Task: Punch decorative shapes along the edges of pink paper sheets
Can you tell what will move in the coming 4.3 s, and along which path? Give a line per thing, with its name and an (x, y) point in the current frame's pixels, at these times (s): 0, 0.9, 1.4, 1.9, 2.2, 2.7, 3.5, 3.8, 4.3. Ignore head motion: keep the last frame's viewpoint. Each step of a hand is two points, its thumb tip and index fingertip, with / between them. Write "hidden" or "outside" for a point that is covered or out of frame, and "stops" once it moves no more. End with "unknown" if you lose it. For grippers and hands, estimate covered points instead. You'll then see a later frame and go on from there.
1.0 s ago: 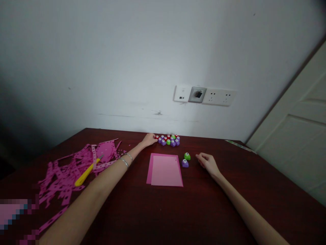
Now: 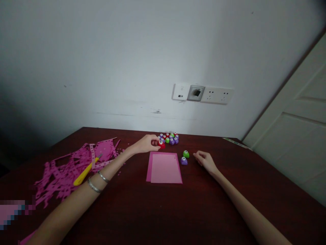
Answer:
red craft punch: (161, 144) (174, 160) (179, 158) (181, 158) (182, 159) (183, 159) (182, 160) stops
left hand: (160, 148)/(160, 145) (170, 165)/(175, 161) (159, 156)/(158, 156) (157, 160)/(155, 155) (156, 158)/(156, 154) (156, 153)/(156, 154) stops
right hand: (193, 154)/(199, 160) (177, 165)/(175, 161) (179, 163)/(179, 161) (182, 162)/(182, 160) (182, 163)/(183, 162) stops

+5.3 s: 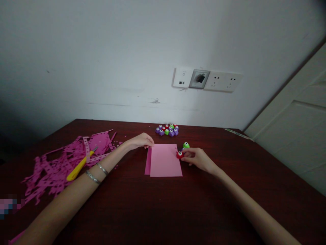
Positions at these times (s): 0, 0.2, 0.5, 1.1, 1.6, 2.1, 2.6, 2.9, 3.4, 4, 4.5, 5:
left hand: (153, 146)/(154, 147) (154, 147)/(154, 147) (155, 148)/(155, 149) (157, 148)/(155, 147) (157, 148)/(156, 149) (158, 148)/(156, 149) (164, 145)/(160, 149) (171, 152)/(166, 158) (169, 153)/(168, 159) (181, 152)/(173, 162) (183, 156)/(173, 162) (183, 155)/(171, 162)
right hand: (181, 158)/(180, 155) (180, 159)/(179, 156) (179, 160)/(178, 157) (180, 161)/(178, 158) (181, 161)/(178, 157) (180, 162)/(178, 159) (182, 150)/(185, 162) (177, 152)/(183, 166) (175, 154)/(184, 166) (175, 155)/(183, 164) (176, 158)/(182, 164) (175, 158)/(183, 162)

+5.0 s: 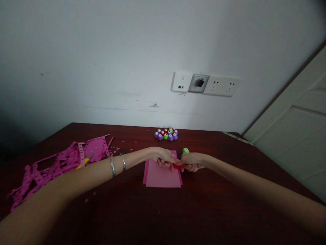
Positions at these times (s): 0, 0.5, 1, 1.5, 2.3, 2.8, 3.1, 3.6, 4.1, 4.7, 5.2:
red craft punch: (176, 166) (176, 166) (177, 166) (177, 166) (177, 167) (177, 167) (177, 166) (176, 166) (175, 165) (180, 166) (186, 163)
left hand: (183, 163)/(170, 170) (182, 163)/(170, 169) (181, 164)/(170, 169) (181, 163)/(171, 172) (181, 164)/(173, 174) (182, 164)/(171, 169) (182, 164)/(171, 167) (168, 167)/(163, 161) (164, 181)/(172, 158) stops
right hand: (175, 165)/(183, 170) (175, 164)/(182, 171) (174, 164)/(183, 171) (175, 164)/(183, 171) (175, 165)/(182, 173) (175, 164)/(184, 168) (175, 163)/(184, 168) (176, 161)/(187, 166) (179, 170)/(176, 163) (182, 169)/(182, 167) (191, 168)/(188, 165)

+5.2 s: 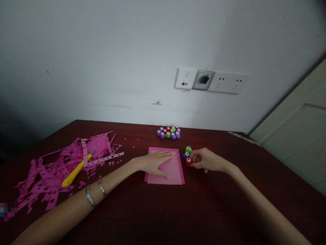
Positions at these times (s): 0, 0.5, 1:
right hand: (193, 166)/(191, 163) (195, 167)/(192, 163) (200, 168)/(197, 162)

